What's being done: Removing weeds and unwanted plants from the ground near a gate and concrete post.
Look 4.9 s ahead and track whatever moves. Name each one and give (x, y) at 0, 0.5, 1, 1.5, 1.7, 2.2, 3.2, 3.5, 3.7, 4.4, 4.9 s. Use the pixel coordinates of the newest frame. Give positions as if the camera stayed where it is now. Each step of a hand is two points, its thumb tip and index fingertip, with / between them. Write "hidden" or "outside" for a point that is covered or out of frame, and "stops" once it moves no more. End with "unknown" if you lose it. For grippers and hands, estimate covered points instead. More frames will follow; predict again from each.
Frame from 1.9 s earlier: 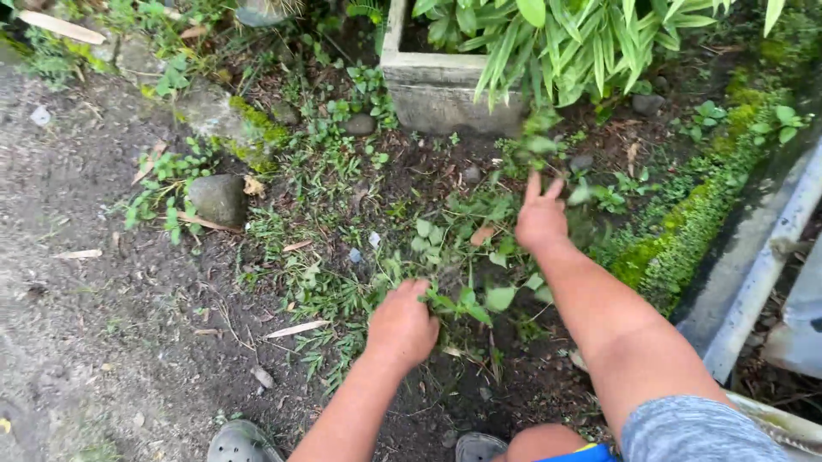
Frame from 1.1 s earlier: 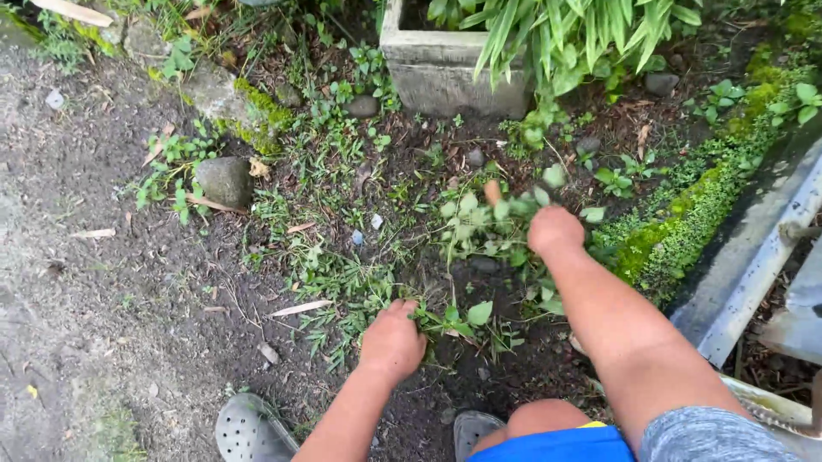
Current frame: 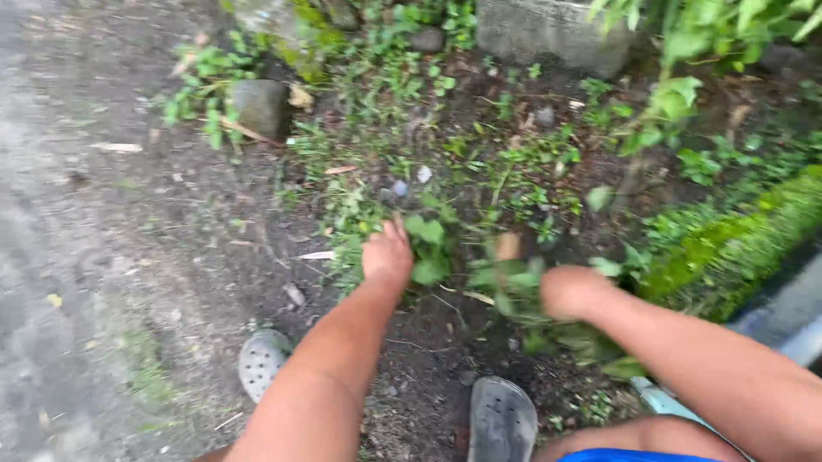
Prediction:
bundle of green weeds: (414, 244) (442, 227) (414, 217) (485, 259) (475, 259) (412, 204) (362, 268) (391, 267) (391, 269) (371, 260) (417, 327)
long leafy vine: (527, 293) (441, 358) (511, 220) (566, 126) (563, 109) (498, 199) hidden hidden hidden hidden hidden
dry orange-brown leaf: (507, 248) (398, 374) (468, 195) (536, 119) (576, 77) (482, 114) stops
left hand: (397, 255)/(395, 213) (458, 258)/(461, 250) (440, 232)/(425, 228) (453, 282)/(455, 253) (439, 283)/(445, 254) (425, 217)/(426, 229) (348, 283)/(346, 288) (367, 284)/(377, 282) (378, 283)/(386, 282) (364, 261)/(356, 269) (396, 330)/(383, 288)
right hand: (557, 303)/(563, 302) (475, 380)/(455, 371) (562, 214)/(532, 192) (631, 87)/(652, 62) (626, 28)/(635, 14) (462, 246)/(479, 228) (498, 239)/(501, 158) (477, 214)/(479, 194) (442, 236)/(453, 205) (464, 215)/(481, 196) (494, 256)/(493, 245)

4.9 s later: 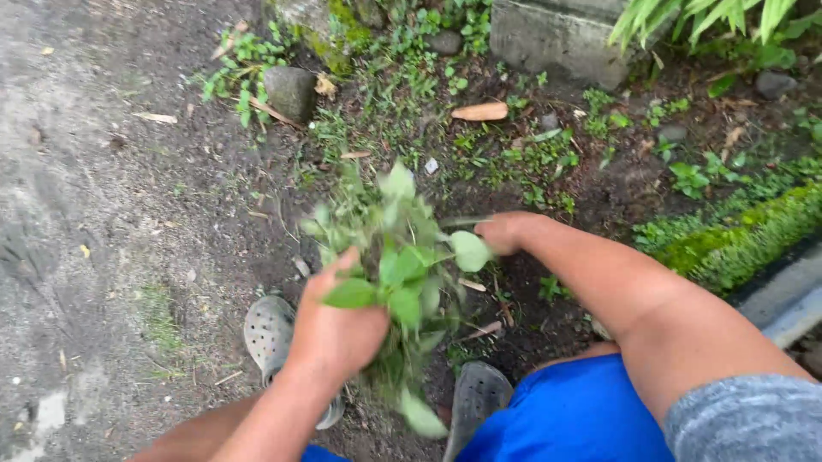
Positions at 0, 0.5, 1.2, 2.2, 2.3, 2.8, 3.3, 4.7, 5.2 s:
bundle of green weeds: (392, 276) (428, 227) (477, 236) (467, 235) (469, 233) (455, 230) (458, 235) (402, 250) (392, 247)
small weed clump: hidden hidden hidden hidden hidden hidden hidden (557, 142) (542, 122)
left hand: (373, 275)/(366, 241) (385, 252)/(394, 215) (443, 262)/(451, 219) (441, 258)/(438, 223) (443, 258)/(439, 219) (437, 258)/(428, 233) (442, 257)/(434, 229) (397, 274)/(387, 250) (384, 279)/(377, 253)
right hand: (480, 242)/(480, 233) (496, 236)/(489, 228) (575, 269)/(587, 274) (559, 272)/(556, 260) (560, 234)/(560, 226) (582, 258)/(578, 248) (516, 247)/(527, 231) (554, 168)/(573, 148) (544, 143)/(547, 146)

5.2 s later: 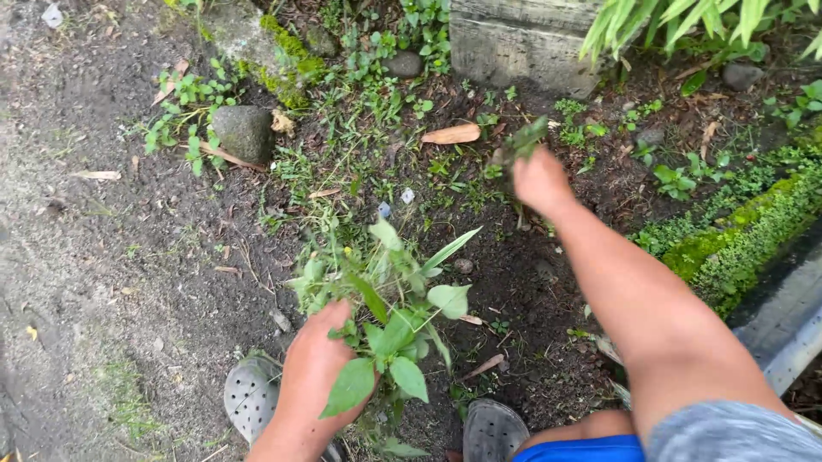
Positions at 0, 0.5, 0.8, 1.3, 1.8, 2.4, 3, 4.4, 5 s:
bundle of green weeds: (379, 314) (376, 315) (379, 305) (376, 294) (351, 283) (185, 285) (366, 270) (291, 134) (253, 140)
small weed clump: (521, 141) (477, 181) (498, 171) (560, 146) (538, 171) hidden hidden hidden hidden
left hand: (375, 353)/(362, 325) (371, 353)/(361, 319) (375, 347)/(359, 305) (373, 335)/(361, 295) (354, 307)/(345, 271) (219, 302)/(209, 290) (346, 273)/(363, 248) (285, 127)/(289, 113) (225, 147)/(221, 118)
right hand: (527, 163)/(530, 165) (493, 197)/(487, 173) (489, 195)/(510, 175) (544, 171)/(545, 176) (533, 194)/(525, 185) (433, 267)/(418, 220) (433, 262)/(433, 242) (381, 213)/(391, 175) (357, 176)/(352, 140)

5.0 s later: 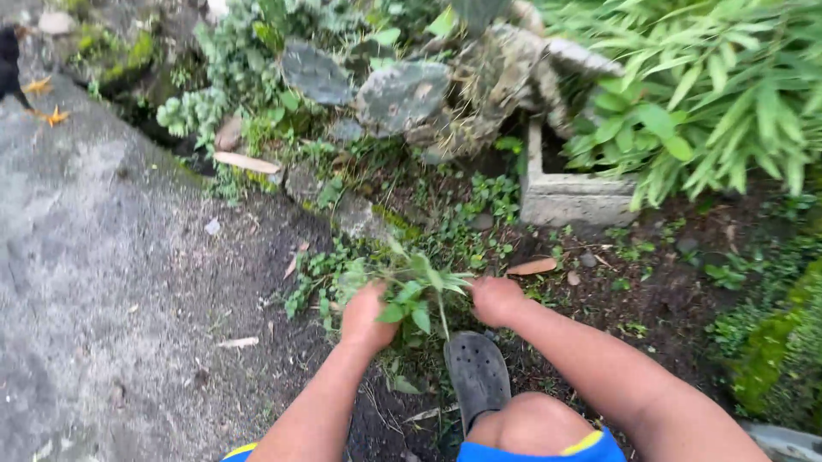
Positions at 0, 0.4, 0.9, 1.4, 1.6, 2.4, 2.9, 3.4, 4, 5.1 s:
bundle of green weeds: (408, 298) (425, 301) (432, 280) (425, 258) (425, 258) (438, 265) (432, 290) (428, 272) (420, 261) (352, 289)
small leafy weed clump: (495, 196) (495, 196) (495, 196) (495, 196) (490, 197) (471, 199) (473, 225) hidden hidden (557, 262)
left hand: (391, 306)/(385, 286) (400, 330)/(408, 303) (415, 293)/(418, 284) (409, 253)/(409, 248) (403, 255)/(405, 249) (420, 276)/(421, 272) (413, 301)/(418, 292) (414, 275)/(419, 265) (405, 259)/(407, 255) (348, 274)/(346, 269)
right hand: (478, 311)/(466, 284) (440, 259)/(435, 256) (446, 255)/(456, 265) (456, 204)/(457, 207) (468, 187)/(471, 182) (487, 203)/(486, 193) (489, 237)/(473, 225) (484, 280)/(485, 273) (492, 260)/(492, 248) (544, 253)/(559, 254)

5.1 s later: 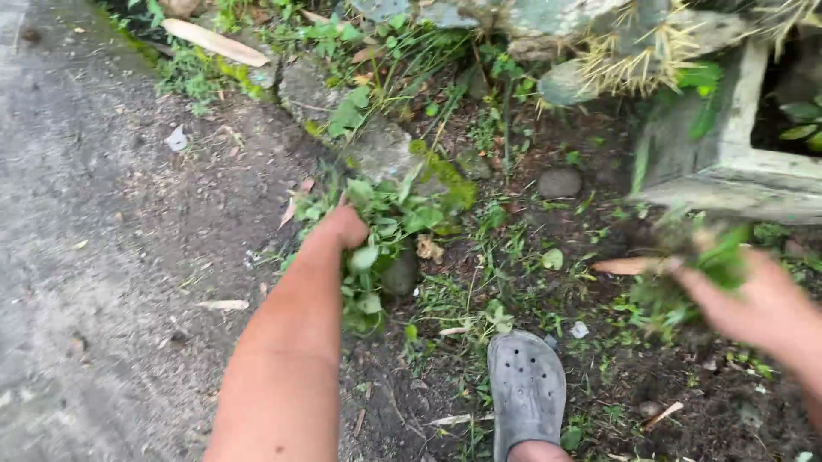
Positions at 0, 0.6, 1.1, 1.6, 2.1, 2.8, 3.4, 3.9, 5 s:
bundle of green weeds: (370, 244) (326, 272) outside hidden outside outside outside outside hidden
small leafy weed clump: (687, 276) (578, 272) hidden hidden hidden hidden hidden hidden hidden
left hand: (365, 225)/(362, 215) (305, 275)/(309, 273) unknown
right hand: (677, 264)/(693, 264) (562, 262)/(571, 253) unknown

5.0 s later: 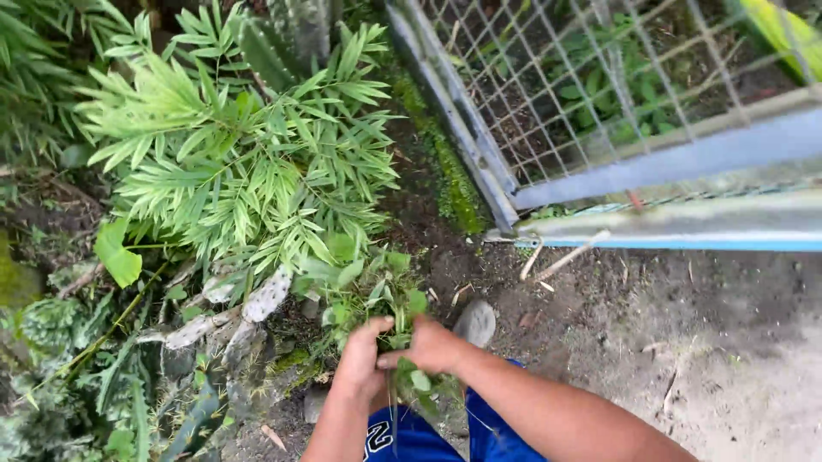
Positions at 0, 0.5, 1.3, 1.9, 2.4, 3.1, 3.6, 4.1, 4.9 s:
bundle of green weeds: (372, 308) (430, 382) outside outside outside outside outside outside outside
left hand: (389, 323)/(398, 324) (470, 410)/(470, 417) outside outside outside outside outside outside outside
right hand: (383, 364)/(392, 321) (467, 432)/(470, 395) outside outside outside outside outside outside outside

